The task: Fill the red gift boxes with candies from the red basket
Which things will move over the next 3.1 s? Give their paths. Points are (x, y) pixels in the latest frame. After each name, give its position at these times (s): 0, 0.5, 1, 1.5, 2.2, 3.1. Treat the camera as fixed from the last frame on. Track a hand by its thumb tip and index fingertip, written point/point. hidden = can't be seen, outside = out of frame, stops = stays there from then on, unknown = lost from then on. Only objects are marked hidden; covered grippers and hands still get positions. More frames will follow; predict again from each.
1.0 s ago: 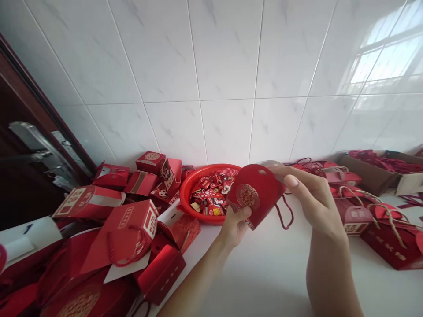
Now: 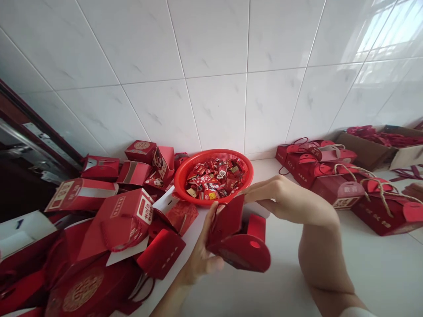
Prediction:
red gift box with gold round emblem: (239, 236) (232, 231) (237, 231) (247, 237) (254, 234) (244, 228)
left hand: (219, 263)/(216, 203) (223, 225)/(231, 223) (220, 224)/(224, 221) (237, 241)/(233, 231) (250, 251)/(254, 234) (236, 228)/(237, 213)
right hand: (252, 198)/(234, 216) (229, 215)/(230, 230) (244, 231)/(243, 233) (256, 227)/(263, 235) (258, 227)/(248, 215) (250, 241)/(246, 208)

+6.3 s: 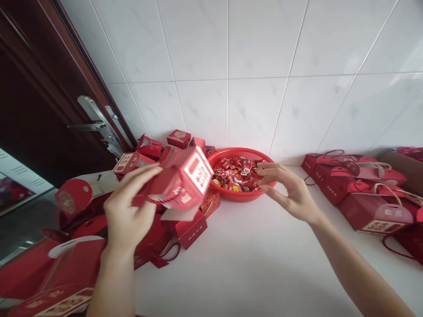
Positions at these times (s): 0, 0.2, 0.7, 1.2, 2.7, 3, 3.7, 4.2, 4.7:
pinkish-red gift box with cream label and cord handles: (182, 180) (236, 228) (247, 234) (234, 235) (251, 227) (250, 233) (252, 225) stops
left hand: (152, 189)/(165, 170) (208, 209)/(230, 199) (241, 212)/(256, 201) (229, 218)/(236, 218) (238, 229)/(237, 199) (236, 231)/(234, 202) (236, 210)/(236, 200) (237, 195)/(240, 193) (236, 177)/(241, 174)
right hand: (264, 186)/(258, 178) (254, 200)/(251, 189) (264, 216)/(255, 207) (247, 233)/(242, 239) (265, 239)/(259, 204) (256, 226)/(260, 205) (257, 178)/(255, 173) (241, 182)/(238, 170) (254, 167)/(243, 167)

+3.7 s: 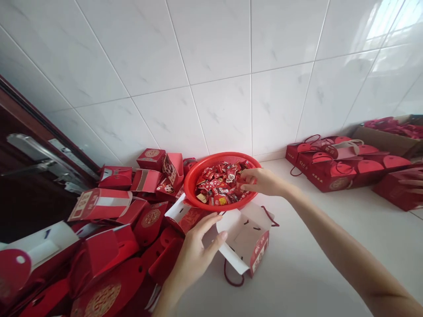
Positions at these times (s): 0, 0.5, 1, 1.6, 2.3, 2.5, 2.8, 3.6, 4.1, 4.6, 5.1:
handful of red-wrapped candies: hidden hidden (221, 185) (227, 191) (215, 181) (212, 181) (213, 181) (212, 182) (212, 183) (211, 181) (209, 184)
left hand: (223, 232)/(223, 217) (221, 215)/(224, 210) (219, 190)/(225, 184) (231, 198)/(230, 188) (220, 181)/(218, 172) (217, 183)/(214, 170) (218, 183)/(218, 171) (219, 179)/(218, 174) (220, 180)/(219, 174) (216, 174)/(220, 175) (218, 176)/(217, 175)
right hand: (241, 186)/(239, 181) (228, 191)/(223, 179) (238, 172)/(226, 175) (243, 189)/(235, 182) (226, 183)/(222, 185) (241, 177)/(235, 171) (244, 184)/(237, 177) (237, 184)/(228, 177) (237, 178)/(229, 178) (232, 171)/(223, 167) (232, 185)/(225, 182)

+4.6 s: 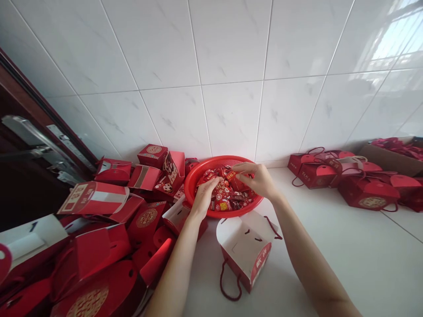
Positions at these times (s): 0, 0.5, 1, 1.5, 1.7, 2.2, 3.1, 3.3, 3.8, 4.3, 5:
pinkish-red gift box with cream label and cord handles: (246, 249) (246, 249) (246, 249) (246, 249) (246, 249) (246, 249) (246, 249) (246, 249) (246, 249) (246, 249) (258, 259)
handful of red-wrapped candies: (215, 185) (211, 188) (215, 185) (214, 186) (213, 186) (213, 187) (218, 188) (218, 187) (245, 253) (255, 274) (255, 274)
left hand: (220, 178)/(224, 179) (222, 181)/(221, 179) (222, 182)/(221, 179) (222, 181)/(220, 179) (221, 181)/(220, 179) (222, 182)/(221, 179) (222, 182)/(221, 179) (222, 182)/(223, 179) (238, 221)/(243, 213) (230, 231)/(229, 224) (248, 271)/(251, 233)
right hand: (237, 176)/(228, 172) (235, 191)/(228, 186) (241, 186)/(232, 187) (239, 184)/(237, 186) (239, 185)/(238, 187) (241, 202)/(235, 196) (241, 193)/(233, 192) (245, 184)/(241, 182) (249, 219)/(238, 222) (256, 224)/(244, 212) (282, 238)/(275, 231)

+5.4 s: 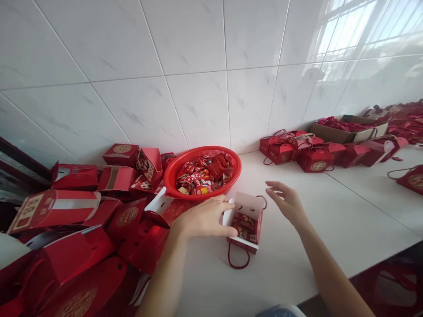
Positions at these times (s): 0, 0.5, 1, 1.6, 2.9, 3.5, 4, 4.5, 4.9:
pinkish-red gift box with cream label and cord handles: (245, 224) (244, 224) (243, 229) (246, 231) (293, 164) (291, 162) (295, 163) stops
small glossy red gift box with white interior: (148, 246) (148, 246) (148, 246) (148, 246) (148, 246) (148, 246) (157, 253) (190, 256) (206, 259)
left hand: (237, 235)/(235, 205) (237, 218)/(233, 212) (232, 219)/(233, 209) (252, 213)/(254, 202) (227, 232)/(232, 228) (140, 244)/(146, 234) (156, 255)/(154, 241) (191, 248)/(192, 252) (195, 257)/(209, 250)
right hand: (266, 188)/(263, 185) (259, 208)/(250, 195) (256, 213)/(249, 215) (251, 203)/(244, 198) (288, 157)/(293, 154) (291, 156)/(289, 151) (250, 165)/(247, 158) (199, 250)/(193, 253) (216, 244)/(206, 222)

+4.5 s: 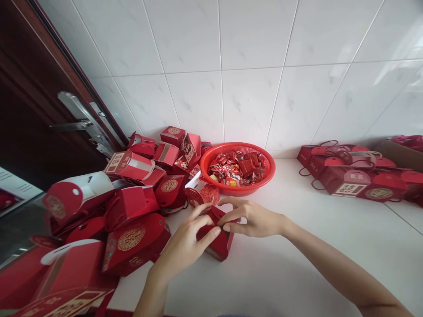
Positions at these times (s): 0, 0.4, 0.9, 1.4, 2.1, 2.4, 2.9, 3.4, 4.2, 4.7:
small glossy red gift box with white interior: (216, 233) (228, 242) (232, 238) (234, 228) (235, 216) stops
white and orange candy packet: hidden hidden hidden hidden hidden hidden hidden (228, 168) (236, 162) (246, 157)
left hand: (217, 227)/(216, 231) (219, 236)/(231, 235) (217, 226)/(232, 226) (213, 227)/(226, 212) (230, 222)/(218, 197) (228, 216)/(221, 196) (219, 203)/(219, 195) (224, 172)/(228, 170) (241, 162)/(238, 167) (246, 165)/(243, 164)
right hand: (225, 231)/(218, 232) (241, 232)/(232, 210) (248, 252)/(235, 212) (252, 240)/(242, 199) (253, 220)/(245, 194) (260, 208)/(255, 199) (233, 183)/(228, 167) (250, 163)/(250, 156) (245, 160)/(238, 157) (246, 161)/(243, 158)

